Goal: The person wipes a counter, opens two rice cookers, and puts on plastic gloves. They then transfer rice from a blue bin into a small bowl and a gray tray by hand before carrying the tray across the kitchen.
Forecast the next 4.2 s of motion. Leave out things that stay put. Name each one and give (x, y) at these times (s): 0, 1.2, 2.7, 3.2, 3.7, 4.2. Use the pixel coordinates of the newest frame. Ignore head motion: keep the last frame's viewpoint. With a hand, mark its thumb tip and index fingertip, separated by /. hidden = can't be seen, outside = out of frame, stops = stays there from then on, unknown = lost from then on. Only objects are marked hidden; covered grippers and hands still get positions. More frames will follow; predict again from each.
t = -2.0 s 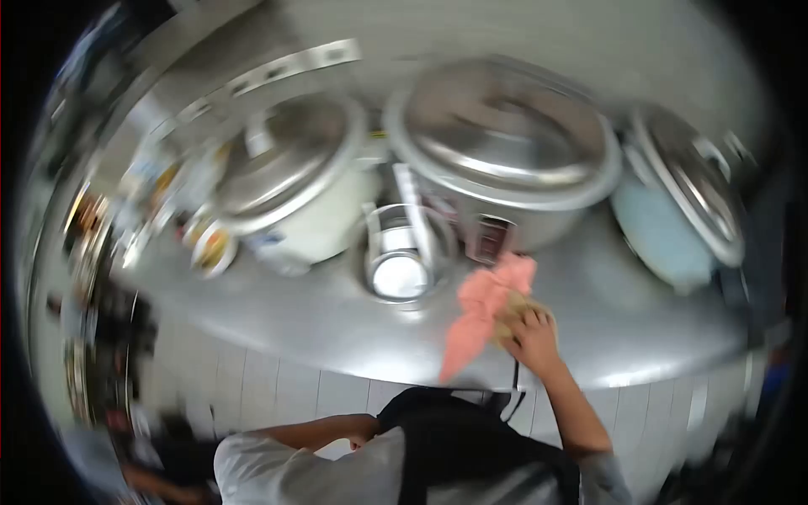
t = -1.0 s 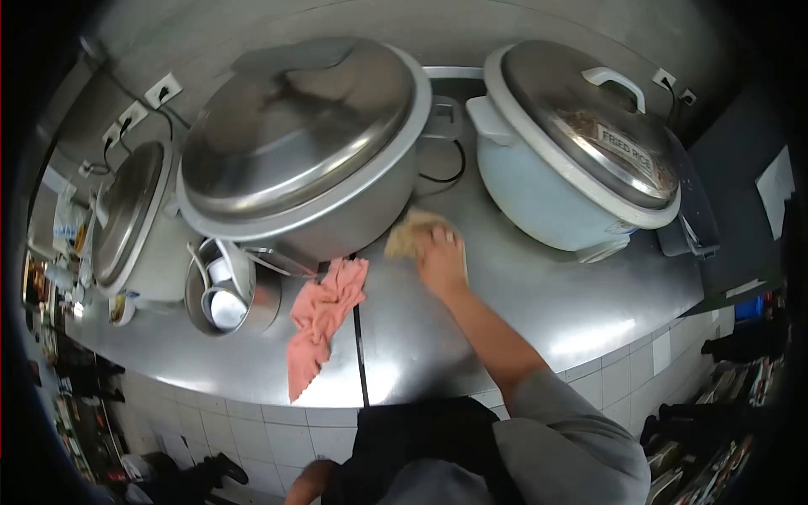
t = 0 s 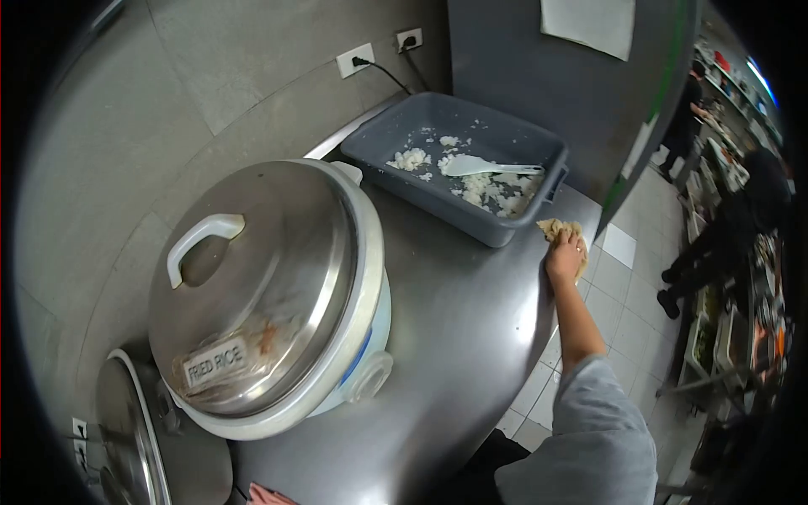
tan wiping cloth: hidden (554, 225) outside hidden hidden hidden

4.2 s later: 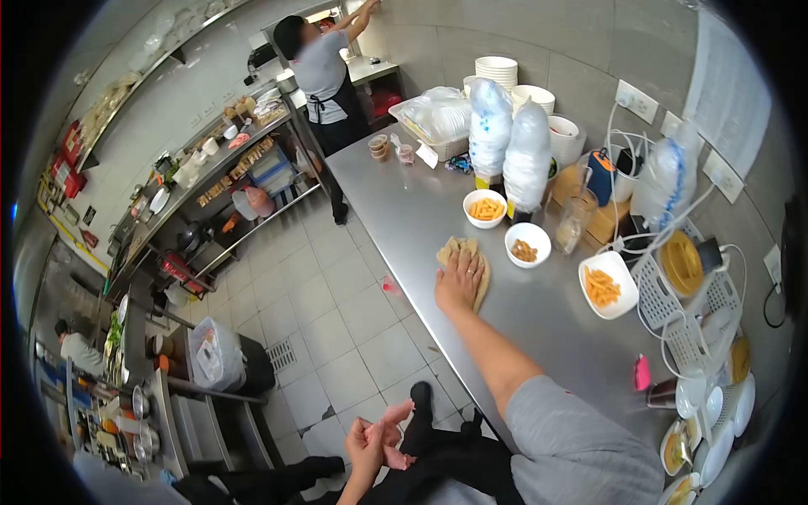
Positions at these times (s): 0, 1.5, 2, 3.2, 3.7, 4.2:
tan wiping cloth: (463, 268) hidden outside hidden hidden hidden

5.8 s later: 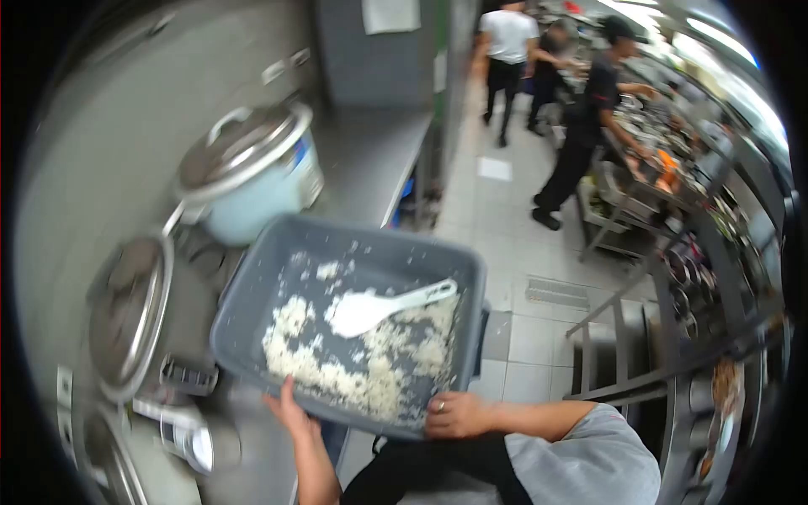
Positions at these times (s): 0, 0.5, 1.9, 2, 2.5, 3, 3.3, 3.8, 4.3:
gray plastic tray with rice: (350, 324) (337, 367) (322, 294) (320, 303) (327, 310) stops
left hand: (289, 377)/(273, 372) (384, 473)/(376, 466) (329, 492)/(289, 489) outside outside unknown
right hand: (439, 433)/(434, 428) (495, 367)/(487, 368) (343, 243)/(352, 207) (265, 252)/(256, 218) (112, 255)/(92, 246) (115, 251)/(104, 248) (113, 252)/(103, 249) stops

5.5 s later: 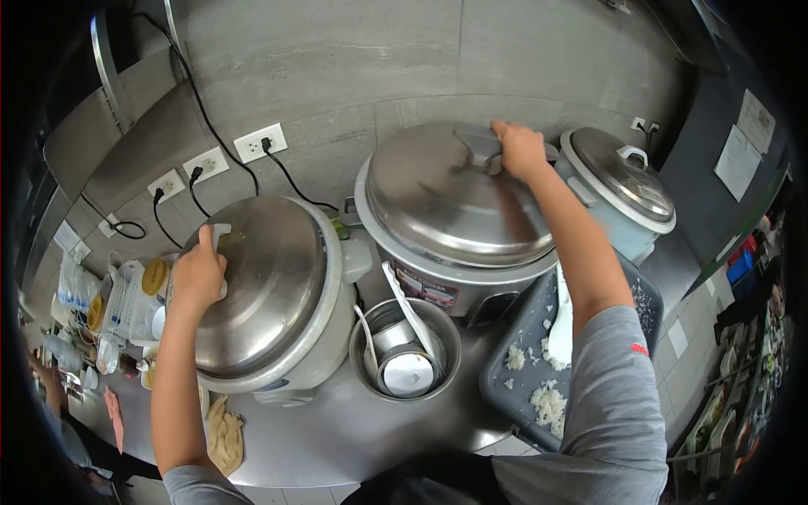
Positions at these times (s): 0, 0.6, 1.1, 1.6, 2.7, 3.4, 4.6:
gray plastic tray with rice: (555, 353) (555, 353) (555, 353) (555, 353) (555, 353) (533, 345) (588, 326)
steel lid labeled fried rice: (621, 172) (621, 172) (621, 172) (621, 172) (621, 172) (621, 172) (621, 147)
left hand: (215, 257)/(206, 234) (197, 271)/(181, 242) unknown
right hand: (506, 143)/(497, 132) (506, 250)/(499, 235) unknown

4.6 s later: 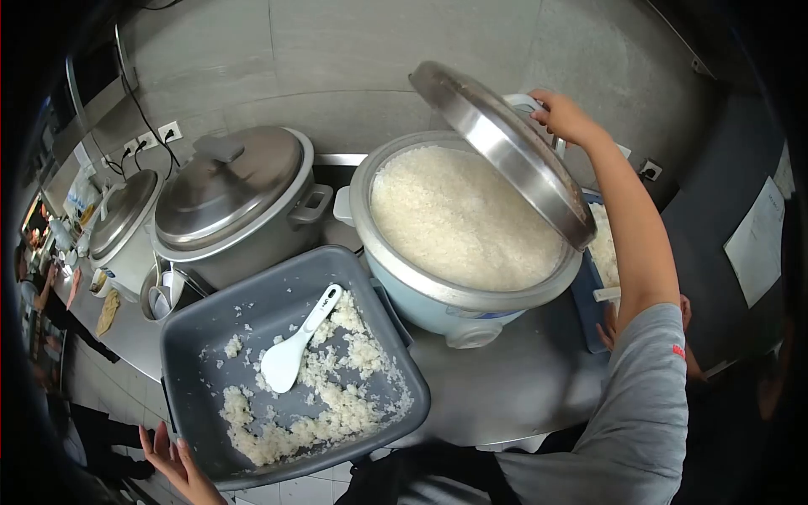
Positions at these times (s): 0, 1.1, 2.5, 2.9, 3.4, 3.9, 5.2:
gray plastic tray with rice: (293, 366) (253, 379) stops
steel lid labeled fried rice: (505, 149) (444, 212) (421, 196) stops
plastic glove canister: hidden hidden (128, 206) (128, 206) (128, 206) (124, 207) (92, 193)
gold lid labeled Gloves: hidden hidden (123, 200) (123, 200) (123, 200) (120, 200) (85, 189)
crumpled clear plastic bag: hidden hidden hidden hidden (111, 224) (111, 224) (113, 206)
right hand: (533, 116)/(525, 102) (475, 264)/(488, 263) (156, 255)/(158, 227) (53, 285)/(49, 286) (99, 207)/(99, 205) (120, 210)/(118, 199) (89, 203)/(86, 194)

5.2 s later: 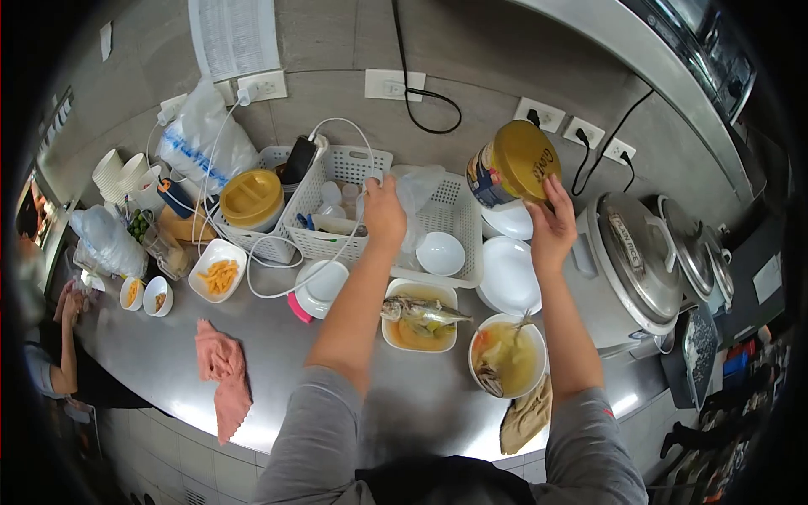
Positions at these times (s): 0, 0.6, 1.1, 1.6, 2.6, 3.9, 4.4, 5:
plastic glove canister: (505, 170) (467, 422) (421, 456) (395, 430) (393, 438) stops
gold lid labeled Gloves: (526, 160) (514, 417) (520, 474) (464, 473) (464, 473) (464, 473) (464, 473) hidden
crumpled clear plastic bag: (414, 196) (413, 212) stops
clear plastic glove: hidden hidden hidden hidden hidden (388, 431) (215, 479) hidden
clear plastic glove: hidden hidden hidden hidden hidden hidden (385, 420) (375, 478)
left hand: (397, 202)/(389, 181) (463, 469)/(429, 388) (375, 473)/(408, 448) (352, 430)/(360, 417) (335, 423)/(326, 402) (333, 432)/(336, 432) (135, 497)/(135, 468) (373, 488)/(357, 475)
right hand: (529, 203)/(544, 180) (536, 455)/(524, 381) (515, 498)/(513, 458) (414, 457)/(405, 448) (497, 433)/(498, 426) (433, 413)/(432, 410) (395, 439)/(402, 433) (411, 471)/(408, 466)

